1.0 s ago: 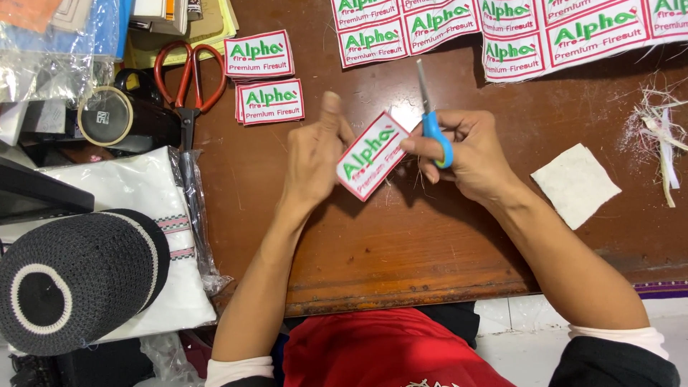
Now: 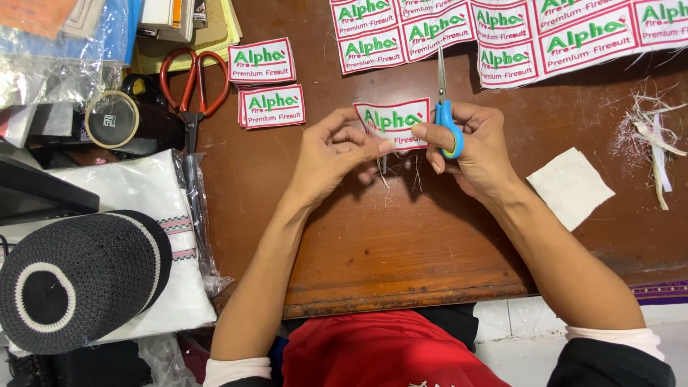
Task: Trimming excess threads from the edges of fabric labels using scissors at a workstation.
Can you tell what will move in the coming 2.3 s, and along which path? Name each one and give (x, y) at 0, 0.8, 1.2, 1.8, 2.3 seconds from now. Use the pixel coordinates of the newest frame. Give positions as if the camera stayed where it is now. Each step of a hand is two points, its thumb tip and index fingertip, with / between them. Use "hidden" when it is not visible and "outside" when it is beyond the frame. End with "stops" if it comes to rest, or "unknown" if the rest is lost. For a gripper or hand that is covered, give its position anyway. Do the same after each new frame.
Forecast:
blue-handled scissors: (444, 111) (445, 106) (454, 98) (453, 100) (447, 105)
white Alpha fabric label with red border: (393, 124) (381, 119) (274, 94) (268, 107) (273, 105)
left hand: (391, 149)/(376, 121) (354, 117)/(347, 114) (248, 94)/(245, 101) (247, 98)/(224, 103) (302, 105)/(249, 104)
right hand: (413, 127)/(425, 131) (410, 118)/(426, 126) (420, 107)/(447, 131) (420, 111)/(444, 132) (414, 117)/(427, 128)

